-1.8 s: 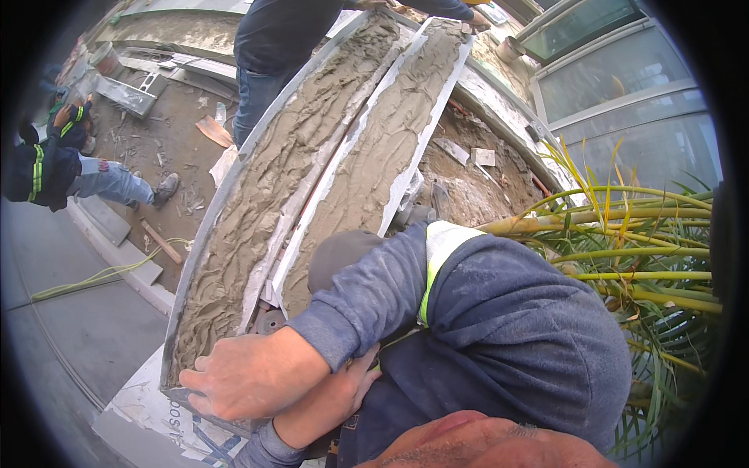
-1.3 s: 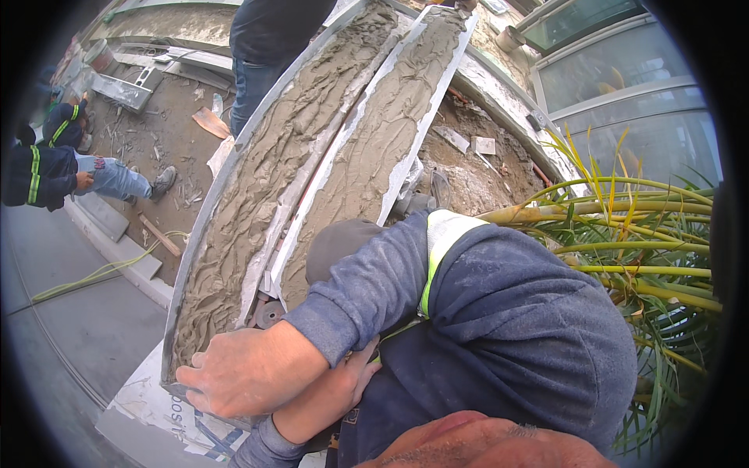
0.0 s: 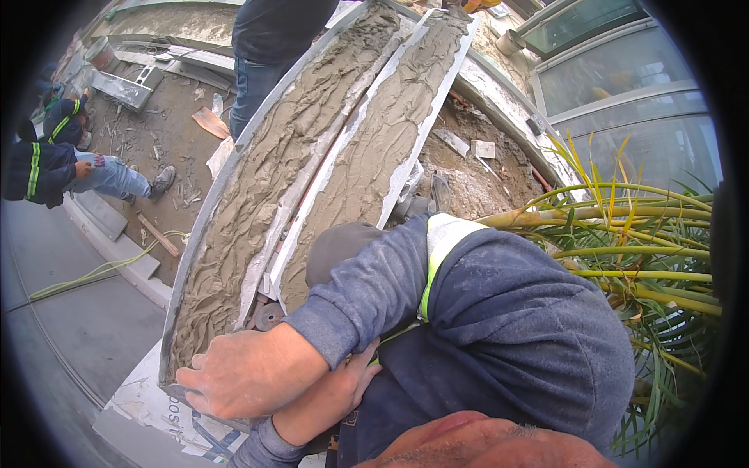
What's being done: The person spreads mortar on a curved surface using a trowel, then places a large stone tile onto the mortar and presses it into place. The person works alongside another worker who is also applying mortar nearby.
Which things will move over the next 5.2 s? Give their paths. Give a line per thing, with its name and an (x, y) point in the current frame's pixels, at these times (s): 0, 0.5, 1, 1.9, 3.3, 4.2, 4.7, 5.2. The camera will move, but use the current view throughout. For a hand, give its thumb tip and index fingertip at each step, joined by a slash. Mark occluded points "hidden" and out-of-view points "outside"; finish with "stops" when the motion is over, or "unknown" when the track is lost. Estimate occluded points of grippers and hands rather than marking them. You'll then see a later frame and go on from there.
left hand: (376, 372)/(379, 337) (376, 372)/(380, 338) (378, 373)/(380, 339) (375, 372)/(378, 340) (181, 356)/(178, 354) (273, 385)/(274, 380) (316, 382)/(308, 359) (307, 381)/(302, 361)
right hand: (236, 409)/(213, 386) (236, 401)/(208, 387) (236, 402)/(206, 388) (236, 408)/(210, 382) (475, 38)/(475, 38) (471, 50)/(480, 56) (494, 80)/(500, 83) (483, 82)/(492, 72)

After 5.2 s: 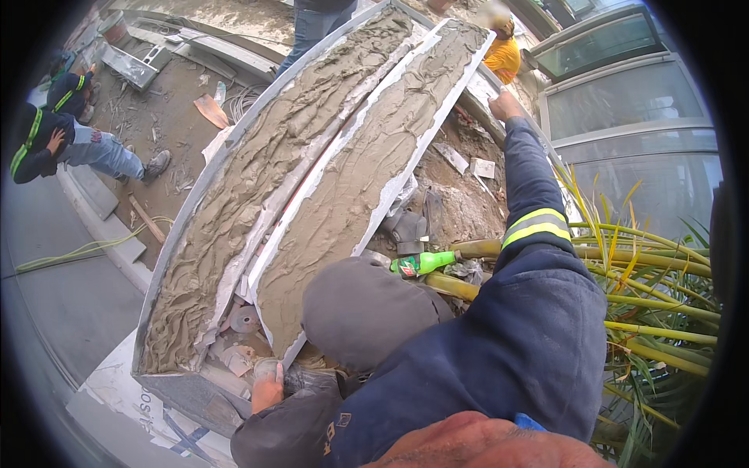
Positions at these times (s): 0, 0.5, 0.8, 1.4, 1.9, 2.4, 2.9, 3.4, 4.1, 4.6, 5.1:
right hand: (490, 99)/(502, 90) (489, 105)/(497, 102) (488, 105)/(495, 103) (488, 106)/(496, 104) (489, 106)/(497, 105) (486, 111)/(495, 109) (485, 116)/(496, 113) (486, 119)/(495, 117) (465, 124)/(462, 132) (457, 121)/(449, 126) (463, 140)/(457, 144)

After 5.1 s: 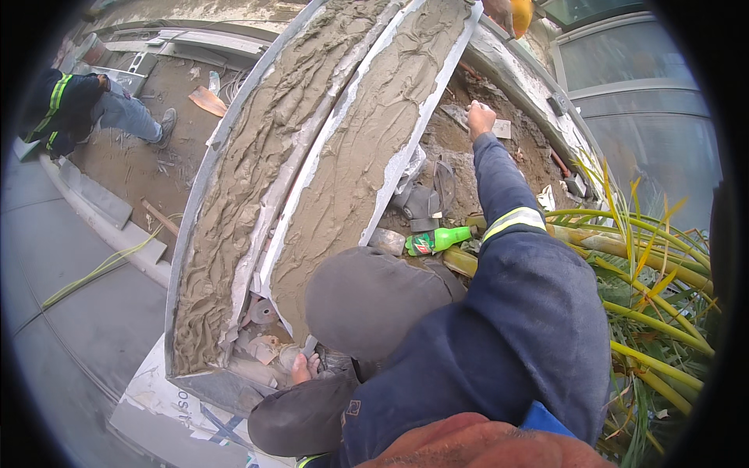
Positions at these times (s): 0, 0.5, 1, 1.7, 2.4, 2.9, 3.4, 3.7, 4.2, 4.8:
long gray stone tile with mortar-coated back: (370, 140) (370, 140) (358, 143) (350, 166) (332, 189) (308, 233) (287, 231) (259, 254) (215, 311) (209, 319)
left hand: (299, 354)/(302, 352) (298, 353)/(302, 350) (298, 350)/(302, 348) (278, 366)/(293, 369) (281, 368)/(293, 368) (290, 363)/(267, 358) (245, 402)/(228, 393) (221, 423)/(211, 416) (190, 400)/(189, 398) (176, 376)/(179, 378)
right hand: (473, 99)/(468, 103) (457, 97)/(449, 98) (444, 91)/(432, 89) (407, 103)/(395, 101) (395, 102)/(384, 102) (364, 61)/(353, 66) (361, 37)/(341, 39) (372, 35)/(346, 47) (329, 113)/(333, 104) (332, 124)/(330, 134)

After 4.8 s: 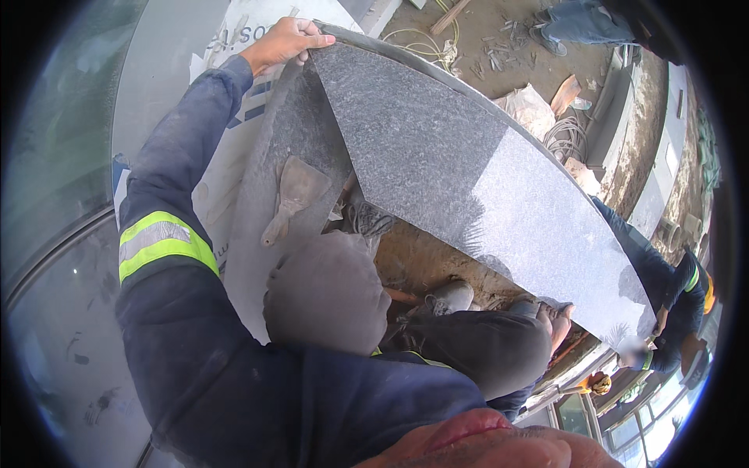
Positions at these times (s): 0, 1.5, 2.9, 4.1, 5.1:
long gray stone tile with mortar-coated back: (486, 190) (504, 177) (559, 234) (496, 185) (490, 176)
left hand: (334, 45)/(319, 45) (383, 170)/(385, 180) (348, 142)/(348, 156) (357, 155)/(366, 173) (371, 154)/(377, 156)
right hand: (574, 306)/(566, 298) (558, 277)/(552, 273) (539, 268)/(527, 279) (625, 268)/(634, 275) (609, 229)/(623, 224)

